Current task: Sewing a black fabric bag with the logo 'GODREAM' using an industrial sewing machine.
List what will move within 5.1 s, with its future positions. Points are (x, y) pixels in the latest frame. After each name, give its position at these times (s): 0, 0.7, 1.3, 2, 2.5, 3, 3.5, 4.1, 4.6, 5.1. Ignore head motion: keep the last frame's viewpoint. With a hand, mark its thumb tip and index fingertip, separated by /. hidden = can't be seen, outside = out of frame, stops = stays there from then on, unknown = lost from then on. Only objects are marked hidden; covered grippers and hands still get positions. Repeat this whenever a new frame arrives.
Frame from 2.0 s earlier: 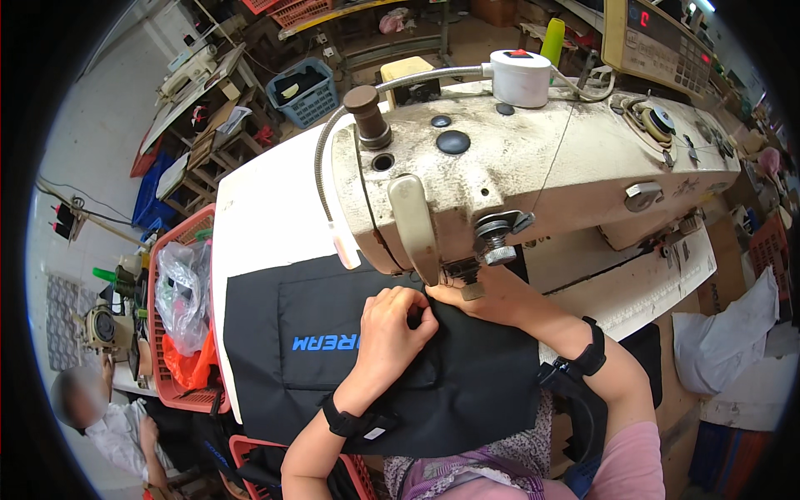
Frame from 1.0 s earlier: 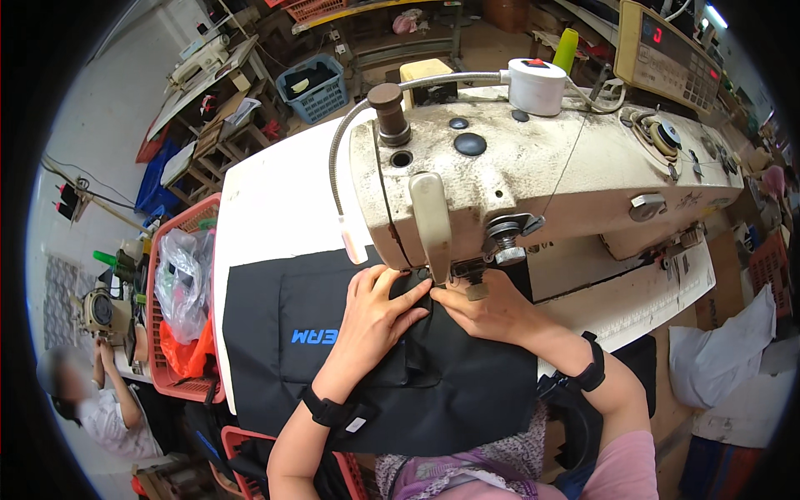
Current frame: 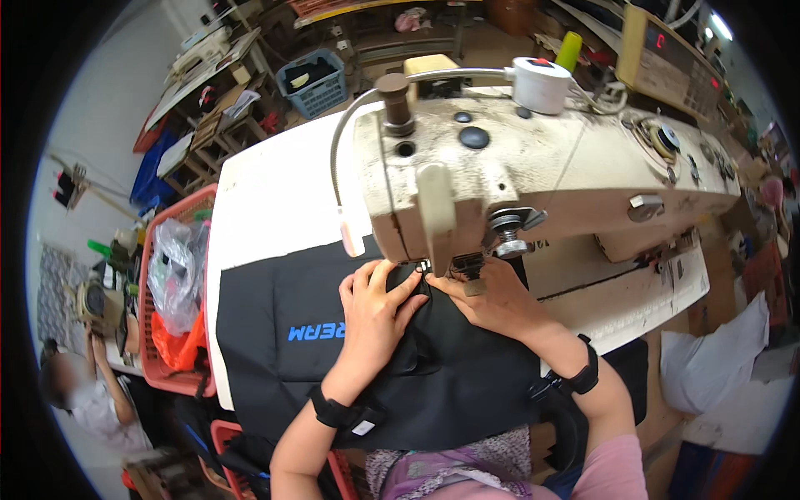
left hand: (419, 303)/(416, 276) (433, 359)/(429, 336) (383, 350)/(389, 334) (392, 344)/(387, 330) (385, 345)/(388, 331) (407, 360)/(413, 347) (413, 362)/(425, 356) (428, 364)/(435, 356) (423, 367)/(432, 354) (425, 369)/(436, 358)
right hand: (451, 291)/(443, 285) (456, 290)/(437, 280) (426, 291)/(412, 284) (406, 341)/(406, 332) (405, 335)/(404, 325) (437, 310)/(429, 303) (441, 305)/(438, 304) (465, 356)/(451, 351) (461, 354)/(446, 347) (451, 362)/(445, 355)

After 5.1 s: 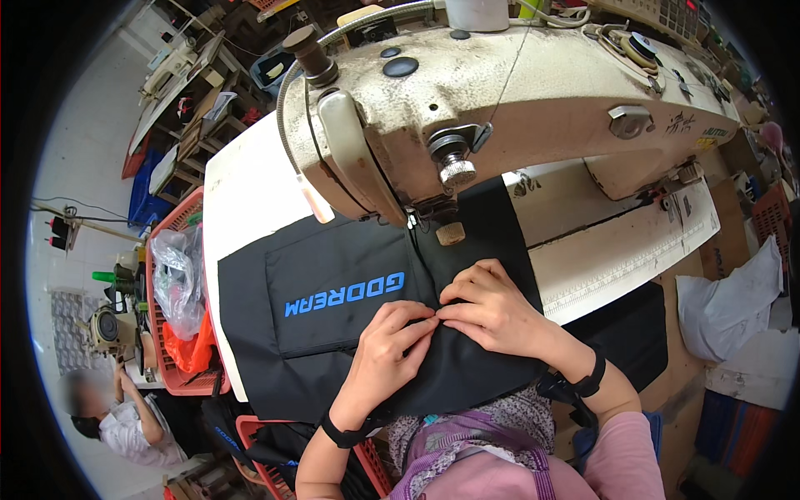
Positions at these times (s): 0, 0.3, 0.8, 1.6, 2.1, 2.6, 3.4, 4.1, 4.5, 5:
left hand: (427, 333)/(437, 320) (423, 324)/(430, 311) (426, 302)/(419, 289) (400, 311)/(392, 304) (380, 316)/(383, 299) (386, 316)/(393, 301) (405, 313)/(389, 300) (397, 316)/(402, 305) (409, 318)/(413, 306) (413, 310)/(415, 303)
right hand: (454, 322)/(446, 316) (453, 326)/(450, 320) (456, 325)/(450, 319) (419, 266)/(410, 258) (417, 262)/(405, 253) (408, 278)/(404, 269) (401, 299)/(405, 288) (417, 293)/(415, 280) (430, 260)/(421, 247) (435, 272)/(430, 266)

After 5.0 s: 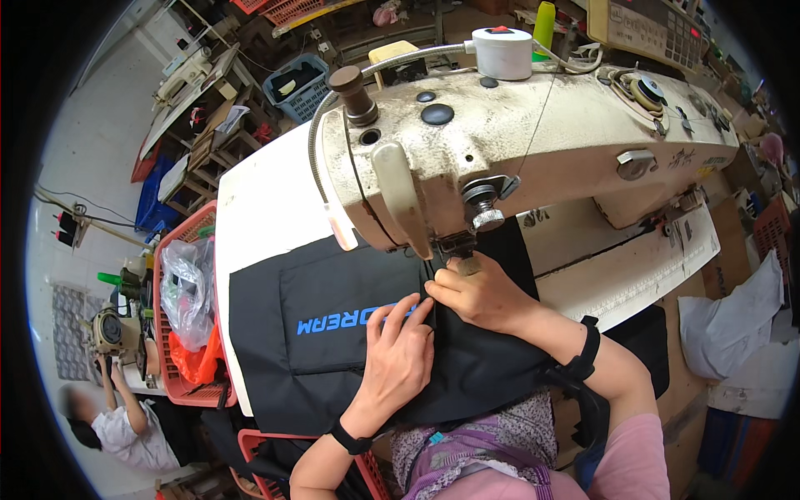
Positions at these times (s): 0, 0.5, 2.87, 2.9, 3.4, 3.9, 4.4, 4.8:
left hand: (425, 333)/(428, 327) (428, 332)/(432, 326) (441, 322)/(439, 315) (441, 321)/(439, 314) (440, 318)/(439, 311) (442, 327)/(441, 321) (435, 337)/(445, 324) (435, 334)/(442, 321)
right hand: (446, 298)/(441, 292) (449, 275)/(439, 267) (458, 277)/(448, 274) (458, 277)/(448, 273) (464, 275)/(437, 265) (487, 342)/(470, 331) (481, 327)/(462, 321) (487, 342)/(465, 334)

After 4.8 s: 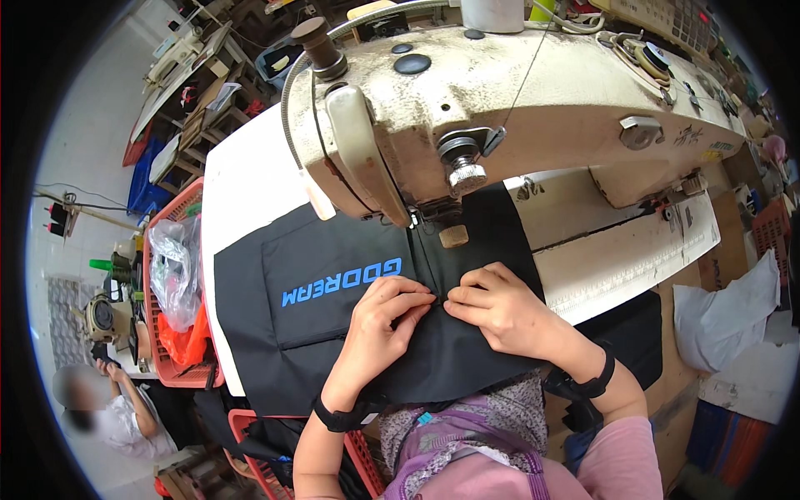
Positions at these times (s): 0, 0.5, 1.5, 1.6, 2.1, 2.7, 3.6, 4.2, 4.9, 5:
black fabric bag panel with blue GODREAM logo: (374, 291) (374, 289) (370, 268) (368, 260) (365, 254) (362, 250) (358, 229) stops
left hand: (423, 310)/(430, 296) (423, 314)/(435, 297) (412, 291)/(426, 272) (409, 285)/(425, 267) (406, 276)/(417, 257) (403, 275)/(417, 256) (393, 238)/(403, 226) (388, 236)/(395, 227) (385, 232)/(388, 225) (384, 233)/(386, 226)
right hand: (477, 319)/(454, 310) (473, 314)/(450, 301) (469, 289)/(445, 280) (467, 281)/(441, 273) (464, 271)/(436, 262) (462, 269)/(436, 261) (598, 231)/(613, 203) (652, 215)/(681, 194) (657, 225)/(666, 203) (648, 228)/(647, 207)

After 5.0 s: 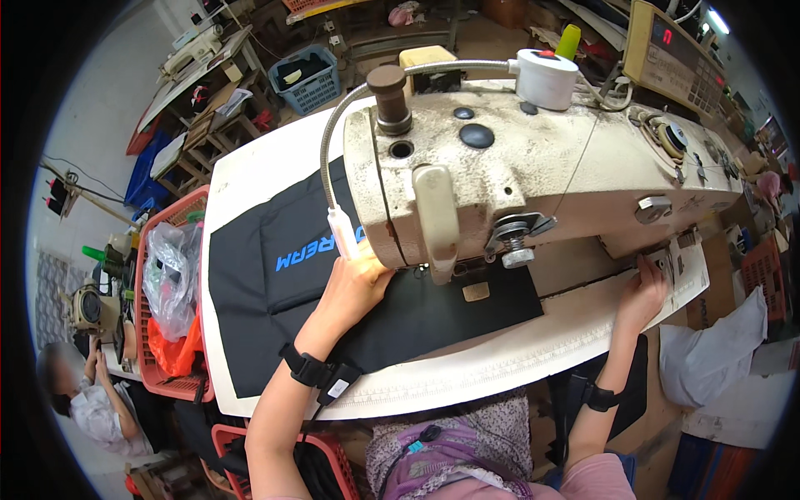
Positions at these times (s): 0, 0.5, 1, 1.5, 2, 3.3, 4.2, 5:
black fabric bag panel with blue GODREAM logo: (365, 261) (367, 262) (368, 257) (367, 255) (351, 251) (358, 315) (184, 319) hidden
left hand: (392, 269)/(395, 263) (401, 277)/(405, 267) (387, 265)/(394, 256) (385, 258)/(386, 234) (372, 244)/(362, 222) (261, 421)/(299, 423) (156, 410)/(153, 417) unknown
right hand: (641, 276)/(642, 257) (649, 276)/(658, 255) (649, 271)/(670, 252) (619, 300)/(635, 280) (433, 354)/(435, 316) (406, 396)/(377, 359) (453, 363)/(441, 342) (416, 376)/(410, 356)

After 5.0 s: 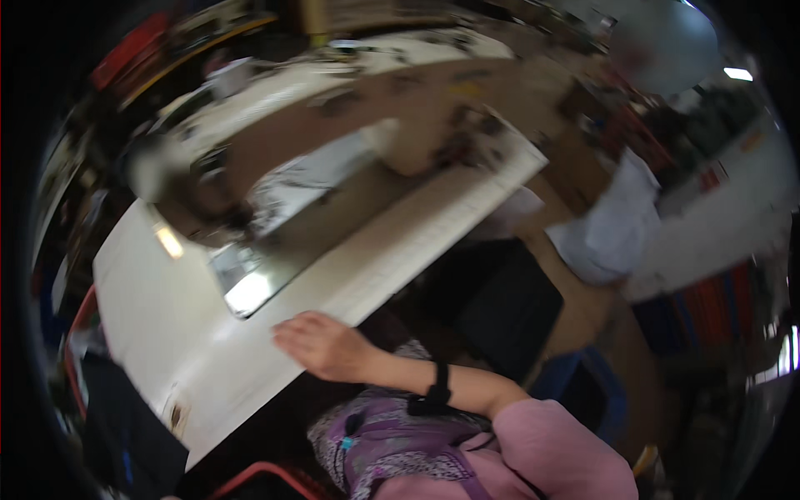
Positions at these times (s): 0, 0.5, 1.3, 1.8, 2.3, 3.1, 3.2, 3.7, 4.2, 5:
right hand: (296, 356)/(281, 340) (294, 359)/(285, 342) (471, 355)/(468, 356) (443, 347)/(439, 349) (429, 289)/(407, 288) (408, 252)/(383, 256) (407, 252)/(382, 256) (399, 258)/(375, 259) (401, 260)/(377, 257) (421, 245)/(398, 246)

